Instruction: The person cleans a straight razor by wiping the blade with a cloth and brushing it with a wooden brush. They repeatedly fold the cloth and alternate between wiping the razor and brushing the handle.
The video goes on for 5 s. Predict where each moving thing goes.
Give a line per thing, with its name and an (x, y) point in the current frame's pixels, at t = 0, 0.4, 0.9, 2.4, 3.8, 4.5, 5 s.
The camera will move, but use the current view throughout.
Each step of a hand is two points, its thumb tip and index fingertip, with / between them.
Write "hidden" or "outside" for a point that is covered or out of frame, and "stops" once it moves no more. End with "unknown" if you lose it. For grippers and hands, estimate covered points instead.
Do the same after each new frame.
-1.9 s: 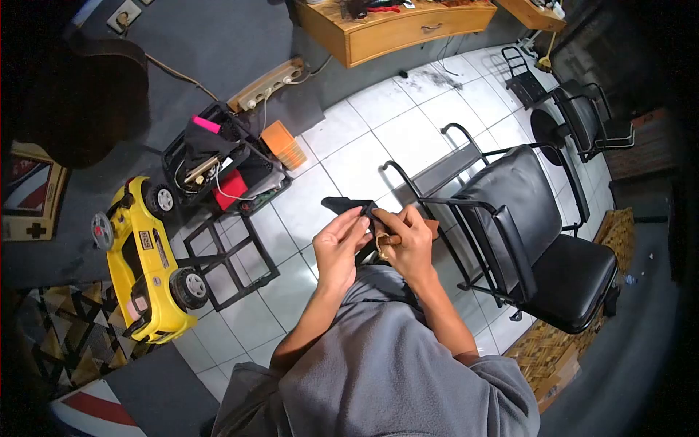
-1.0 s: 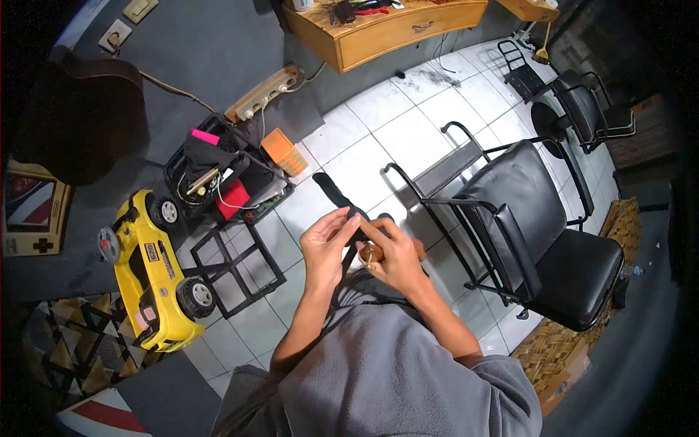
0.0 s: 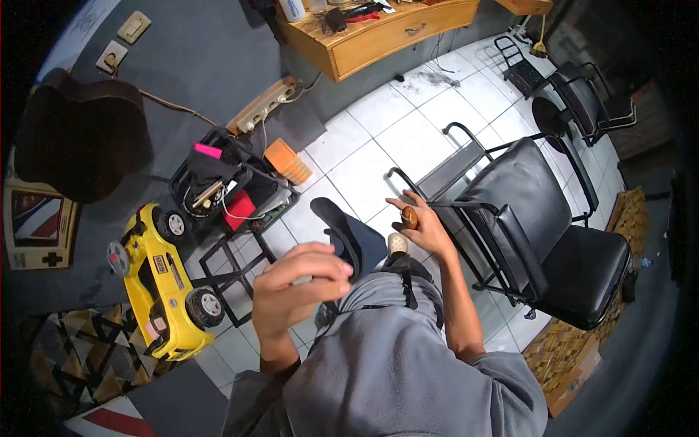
navy blue towel: (352, 239) (356, 264) (335, 254) (385, 168) (350, 213) (358, 218) (335, 238)
wooden brush: (411, 219) (389, 228) (438, 212) (552, 173) (397, 233) (414, 245) (435, 230)
left hand: (341, 287)/(347, 289) (351, 338)/(354, 337) (244, 264)/(244, 254) (270, 167)/(275, 157) (344, 234)/(339, 215) (346, 251)/(353, 237) (285, 229)/(285, 223)
right hand: (398, 231)/(390, 201) (383, 241)/(357, 212) (401, 215)/(407, 202) (529, 157)/(536, 154) (362, 230)/(365, 220) (371, 249)/(371, 233) (389, 243)/(400, 229)

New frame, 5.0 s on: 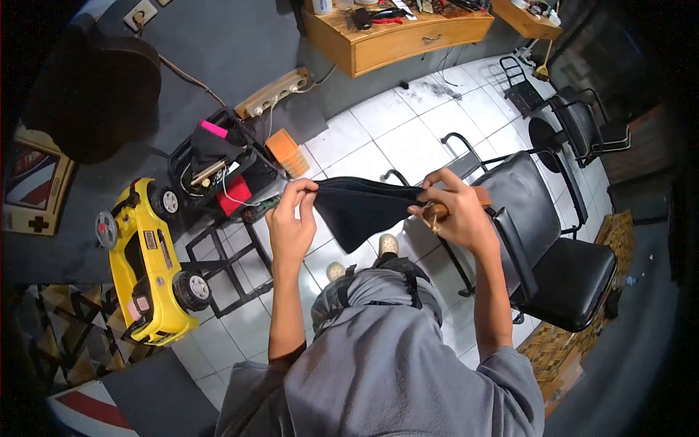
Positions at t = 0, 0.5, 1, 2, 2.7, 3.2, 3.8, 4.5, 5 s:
navy blue towel: (362, 206) (375, 208) (395, 292) (391, 262) (394, 259) (400, 250) (395, 238) (271, 234) (240, 212)
wooden brush: (457, 205) (458, 221) (475, 279) (451, 274) (442, 248) (441, 234) (444, 211) (335, 233) (297, 207)
left hand: (310, 195)/(311, 188) (314, 201)/(317, 180) (336, 342)/(350, 340) (368, 284)/(362, 285) (363, 276)/(358, 271) (374, 273)/(370, 268) (389, 269)/(380, 253) (281, 215)/(276, 196) (235, 193)/(246, 179)
right hand: (413, 216)/(424, 203) (432, 219)/(437, 198) (452, 304)/(436, 296) (429, 272)/(435, 274) (430, 252)/(429, 251) (433, 238)/(432, 234) (432, 223)/(423, 213) (308, 264)/(305, 245) (267, 199)/(282, 204)

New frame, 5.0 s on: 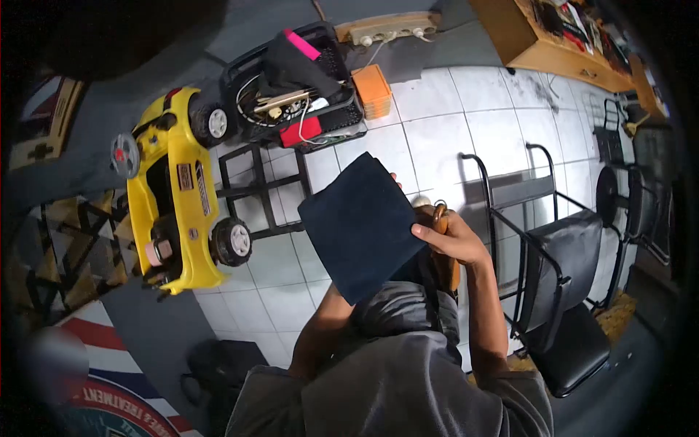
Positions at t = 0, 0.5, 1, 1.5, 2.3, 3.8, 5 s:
navy blue towel: (362, 226) (386, 157) (360, 139) (336, 103) (335, 101) hidden hidden
dark grey cloth: (293, 69) (293, 69) (293, 69) (293, 69) (293, 69) (295, 71) (456, 125)
wooden brush: (446, 253) (435, 158) (380, 159) (340, 128) (369, 146) (368, 113) (547, 98)
left hand: (370, 205)/(381, 176) (359, 157)/(372, 158) (343, 148)/(338, 139) (316, 120)/(312, 115) (336, 129)/(329, 112) (318, 85)/(316, 90) (429, 120)/(428, 127)
right hand: (411, 228)/(418, 229) (418, 154)/(425, 164) (379, 134)/(380, 144) (349, 110)/(351, 114) (345, 128)/(350, 117) (370, 124)/(360, 128) (492, 130)/(505, 124)

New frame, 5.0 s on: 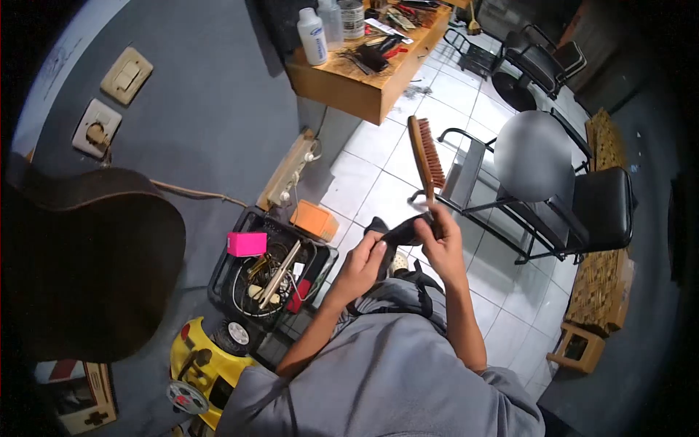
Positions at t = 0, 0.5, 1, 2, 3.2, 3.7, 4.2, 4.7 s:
dark grey cloth: (398, 235) (372, 215) (394, 219) (378, 200) (370, 228) (377, 236) (366, 234) (303, 239)
wooden brush: (426, 164) (416, 207) (409, 249) (406, 218) (426, 210) (411, 222) (392, 233) (367, 247)
left hand: (382, 245)/(384, 246) (368, 214)/(370, 218) (383, 188)/(387, 188) (399, 203)/(399, 197) (392, 239)/(378, 205) (382, 242)/(370, 190) (364, 247)/(340, 189) (318, 257)/(267, 217)
right hand: (417, 222)/(420, 206) (442, 234)/(424, 251) (413, 250)/(418, 260) (423, 248)/(412, 268) (443, 240)/(427, 263) (429, 247)/(424, 265) (406, 260)/(407, 270) (385, 276)/(384, 292)

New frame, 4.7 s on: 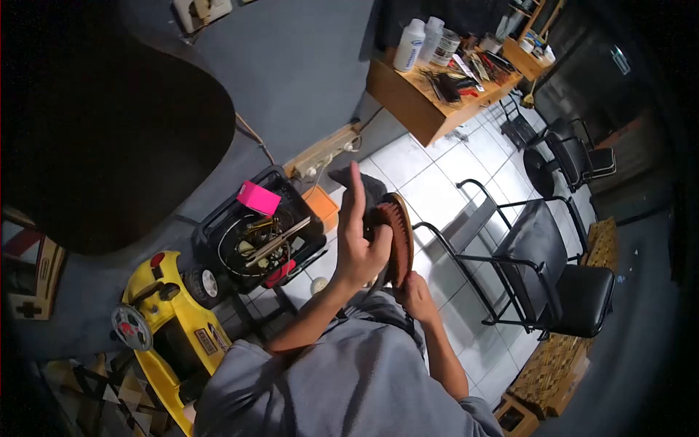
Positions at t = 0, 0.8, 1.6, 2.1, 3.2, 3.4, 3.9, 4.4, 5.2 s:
dark grey cloth: (369, 202) (295, 223) (468, 297) (529, 346) (495, 381) (516, 390) (501, 402) (497, 388) (471, 370)
wooden brush: (398, 240) (344, 294) (431, 322) (478, 341) (517, 362) (480, 358) (505, 360) (530, 358) (487, 354)
left hand: (380, 223)/(353, 166) (282, 214)/(249, 188) (464, 272)/(423, 243) (537, 339)/(529, 316) (513, 378)/(518, 373) (520, 385)/(529, 381) (510, 392)/(514, 394) (496, 389)/(509, 373) (461, 370)/(464, 365)
right hand: (406, 271)/(395, 288) (356, 297)/(363, 304) (441, 330)/(438, 338) (486, 358)/(472, 364) (516, 385)/(497, 391) (482, 368)/(469, 373) (503, 382)/(486, 389) (505, 377)/(510, 367) (491, 380)/(495, 372)

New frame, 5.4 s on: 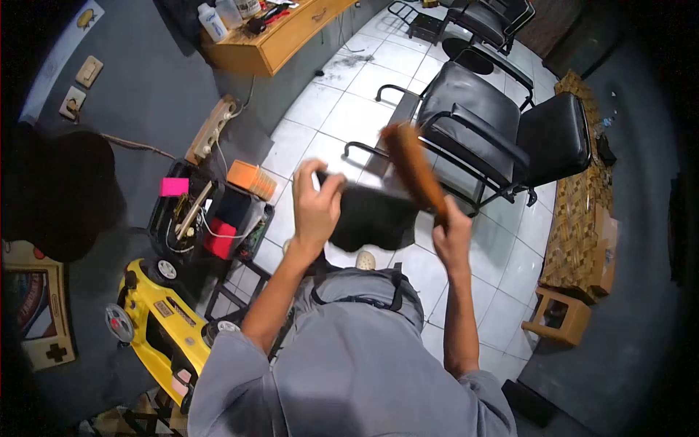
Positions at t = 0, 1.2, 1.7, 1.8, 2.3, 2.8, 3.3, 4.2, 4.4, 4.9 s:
dark grey cloth: (369, 216) (364, 268) (366, 241) (357, 231) (335, 215) (348, 234) (339, 239) (336, 207) (329, 189) (329, 201)
wooden brush: (414, 169) (381, 223) (438, 185) (423, 195) (408, 203) (390, 233) (389, 224) (387, 202) (367, 201) (391, 191)
left hand: (338, 189)/(340, 179) (351, 280)/(345, 272) (371, 236)/(369, 244) (368, 220)/(368, 230) (344, 203)/(352, 204) (339, 212)/(347, 215) (331, 208)/(341, 206) (329, 195)/(330, 192) (341, 185)/(342, 180) (344, 192)/(339, 184)
right hand: (443, 220)/(439, 197) (405, 261)/(396, 247) (442, 219)/(423, 232) (424, 233)/(408, 248) (422, 227)/(409, 252) (396, 238)/(398, 252) (379, 253)/(389, 264) (407, 223)/(397, 252) (387, 230)/(374, 257) (410, 219)/(401, 251)

